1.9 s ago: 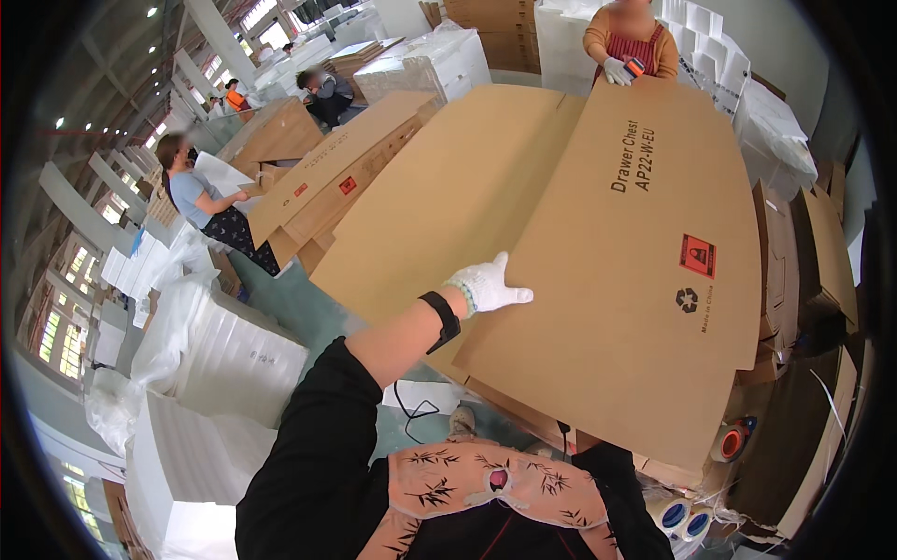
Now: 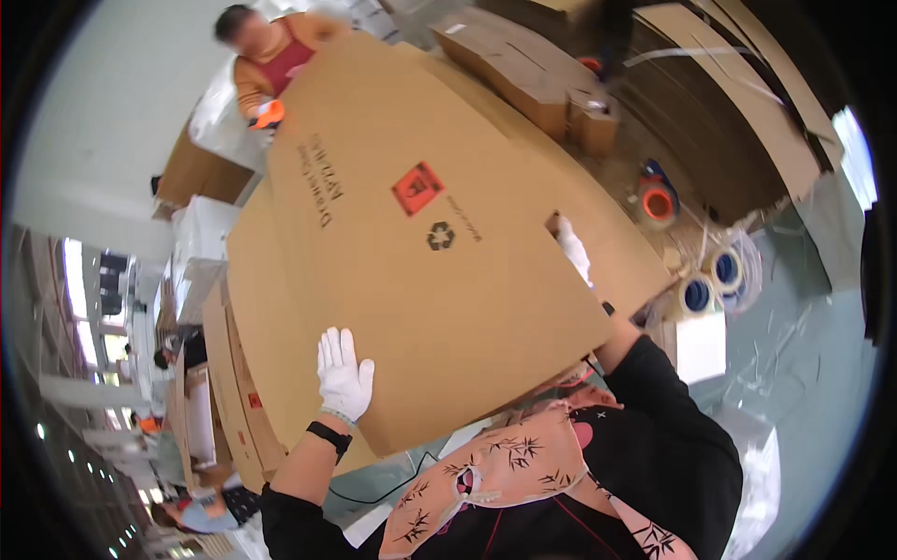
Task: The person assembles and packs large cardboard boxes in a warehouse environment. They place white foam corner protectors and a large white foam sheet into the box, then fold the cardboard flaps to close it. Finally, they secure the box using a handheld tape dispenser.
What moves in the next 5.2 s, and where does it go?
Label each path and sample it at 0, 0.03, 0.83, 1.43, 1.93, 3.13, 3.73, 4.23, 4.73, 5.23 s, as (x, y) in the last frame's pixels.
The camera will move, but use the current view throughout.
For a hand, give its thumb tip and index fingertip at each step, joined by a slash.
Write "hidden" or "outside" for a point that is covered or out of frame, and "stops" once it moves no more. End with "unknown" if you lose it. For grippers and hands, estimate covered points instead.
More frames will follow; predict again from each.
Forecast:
large printed cardboard box: (413, 245) (415, 254) (426, 245) (410, 232) (442, 223) (406, 213) (401, 233) (429, 239) (371, 256) (382, 260)
orange and blue tape dispenser: (656, 199) (656, 199) (643, 186) (604, 253) hidden (447, 455) (688, 272) (663, 195) (640, 205) (640, 205)
left hand: (365, 362)/(333, 337) (369, 363)/(340, 333) (379, 364)/(359, 322) (401, 361)/(378, 317) (402, 353)/(391, 295) (415, 358)/(404, 303) (425, 378)/(396, 336) (439, 432)/(399, 414) (342, 449)/(341, 447) (330, 484)/(348, 470)
right hand: (529, 237)/(549, 215) (535, 241)/(550, 220) (658, 187)/(645, 176) (615, 237)/(595, 225) (537, 343)/(546, 329) (428, 407)/(429, 400) (685, 221)/(672, 214) (661, 186)/(667, 188) (625, 153)/(631, 121) (626, 153)/(624, 137)

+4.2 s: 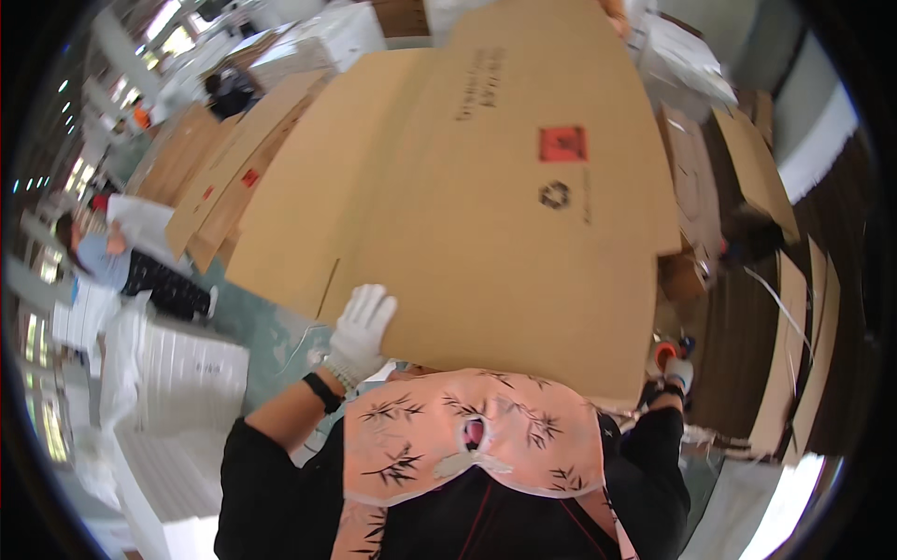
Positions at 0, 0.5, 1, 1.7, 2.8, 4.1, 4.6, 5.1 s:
large printed cardboard box: (519, 217) (473, 184) (470, 194) (485, 199) (469, 175) (462, 152) (479, 174) (519, 194)
small folded cardboard insert: hidden (674, 276) (668, 285) (672, 275) (577, 265) (434, 238) hidden hidden
left hand: (392, 349)/(381, 306) (300, 288)/(295, 286) (251, 305)/(274, 309) (319, 254)/(300, 236) (391, 250)/(367, 219) (380, 240)/(368, 214) (375, 235)/(365, 213) (354, 247)/(350, 224)
right hand: (668, 349)/(669, 354) (674, 304)/(698, 291) (675, 305)/(684, 295) (676, 306)/(673, 300) (601, 239)/(602, 228) (448, 218)/(447, 212) (576, 294)/(593, 300) (748, 332)/(774, 336)

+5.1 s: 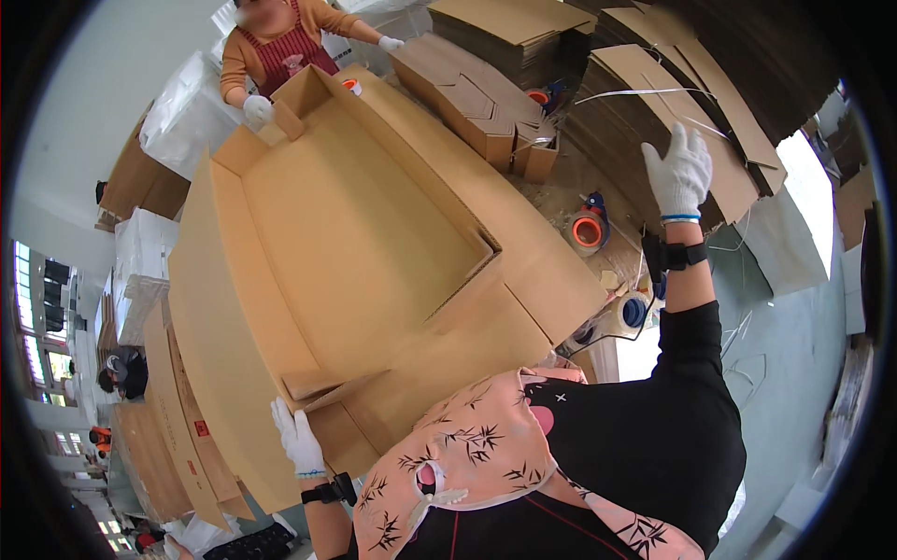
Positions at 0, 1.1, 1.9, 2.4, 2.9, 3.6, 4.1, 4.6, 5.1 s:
large printed cardboard box: (350, 259) (335, 300) (317, 266) (342, 264) (360, 232) (396, 237) stops
plain cardboard liner panel: (666, 119) (339, 154) (371, 330) (401, 318) (403, 276) hidden hidden hidden hidden
clear plastic bag of foam corners: hidden hidden hidden hidden (666, 501) (699, 501) (705, 492) (720, 480) (730, 472)
left hand: (298, 416)/(279, 402) (307, 410)/(281, 397) (328, 381)/(305, 359) (347, 370)/(337, 365) (347, 359)/(337, 344) (490, 399)/(487, 363) (562, 429)/(554, 406) (546, 433)/(532, 417) (641, 444)/(639, 430)
right hand: (646, 147)/(672, 125) (491, 158)/(479, 128) (468, 263)/(459, 262) (514, 287)/(506, 262) (562, 454)/(564, 454) (663, 465)/(657, 464) (678, 446)/(673, 439) (715, 406)/(713, 405) (757, 405)/(756, 401)

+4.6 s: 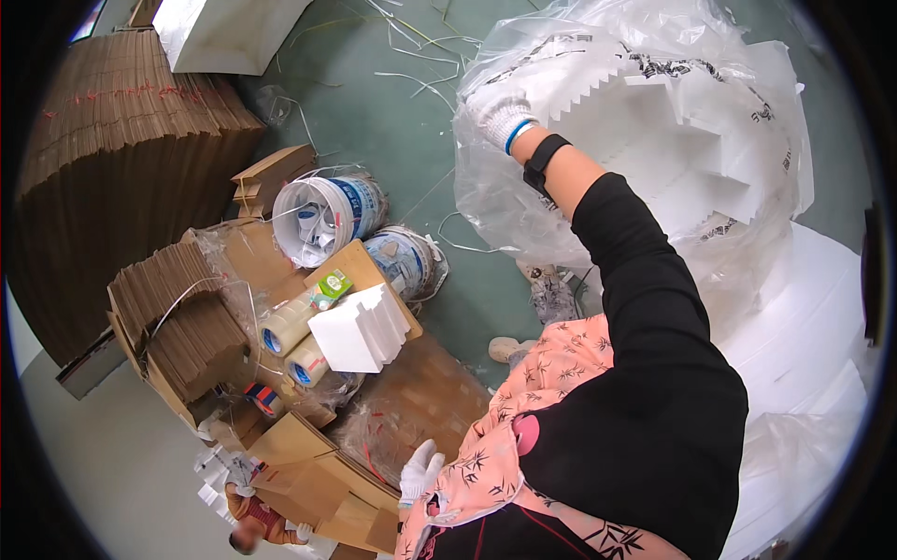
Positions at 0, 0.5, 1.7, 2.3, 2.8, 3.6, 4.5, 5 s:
large printed cardboard box: (320, 497) (320, 497) (320, 497) (320, 497) (320, 497) (320, 497) (347, 519) (349, 522)
clear plastic bag of foam corners: (631, 147) (603, 146) (602, 137) (589, 145) (592, 195) hidden hidden hidden
white foam corner protector: hidden hidden (510, 127) (511, 136) (619, 196) (317, 543) (323, 532) (325, 533)
white foam corner protector: hidden hidden (520, 124) (522, 130) (639, 164) (287, 541) (314, 534) (315, 538)
left hand: (434, 454)/(429, 445) (443, 402)/(436, 380) (427, 204)/(419, 171) (425, 212)/(420, 180) (425, 214)/(420, 181) (345, 556)/(318, 541) (408, 552)/(397, 555) (402, 552)/(394, 554)
right hand: (475, 108)/(476, 105) (436, 34)/(430, 38) (493, 145)/(514, 123) (509, 176)/(523, 146) (654, 208)/(674, 176) (270, 516)/(273, 490) (324, 520)/(319, 532) (311, 525)/(313, 535)

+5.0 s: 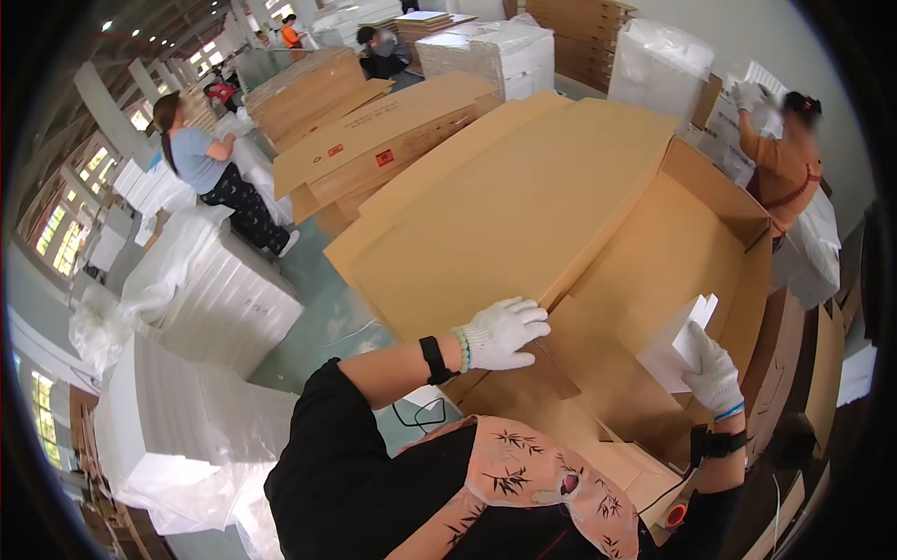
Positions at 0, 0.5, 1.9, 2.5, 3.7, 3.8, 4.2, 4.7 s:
large printed cardboard box: (631, 273) (633, 282) (632, 277) (642, 327) (648, 340) (651, 337) (646, 324) (656, 336)
white foam corner protector: (670, 343) (647, 359) (557, 318) (597, 346) stops
white foam corner protector: (691, 332) (668, 345) (681, 423) (696, 442) (696, 442) (696, 442) (696, 442) (693, 435)
square white foam pad: hidden hidden hidden outside outside outside (641, 399) (641, 405)
left hand: (529, 357)/(545, 330) (551, 369)/(551, 352) (524, 352)/(548, 330) (513, 342)/(538, 318) (508, 328)/(536, 306) (513, 331)/(540, 309) (521, 349)/(550, 322) (510, 358)/(533, 335)
right hand: (688, 376)/(695, 324) (674, 389)/(686, 333) (677, 448)/(675, 439) outside outside outside (661, 424)/(667, 408) (659, 452)/(676, 439)

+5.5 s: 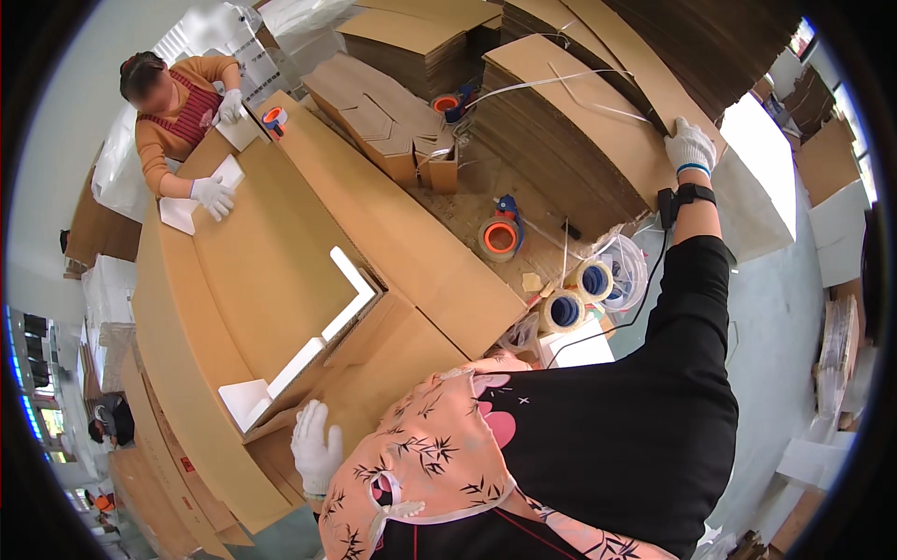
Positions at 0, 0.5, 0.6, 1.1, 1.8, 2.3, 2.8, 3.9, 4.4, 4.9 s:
large printed cardboard box: (266, 287) (260, 276) (258, 277) (215, 309) stops
long creased cardboard strip: (645, 70) (723, 91) (739, 117) (533, 316) (440, 381) (283, 464) (303, 343) (258, 395) (198, 466) (162, 485)
white plastic strap: hidden (708, 90) (708, 90) (493, 183) (431, 275) (411, 368) (272, 500) hidden hidden hidden
left hand: (332, 430)/(321, 409) (328, 416)/(319, 392) (325, 412)/(315, 386) (336, 418)/(332, 296) (356, 416)/(359, 420) (322, 419)/(342, 432) (270, 541)/(260, 542) (174, 440)/(173, 437) (206, 444)/(207, 432) (205, 454)/(199, 447)
right hand: (671, 134)/(682, 123) (744, 143)/(748, 134) (758, 176)/(759, 163) (669, 460)/(689, 450) (589, 407)/(594, 389) (497, 390)/(476, 381) (514, 312)/(500, 300) (440, 330)/(431, 314) (406, 290)/(403, 285) (384, 350)/(380, 310)

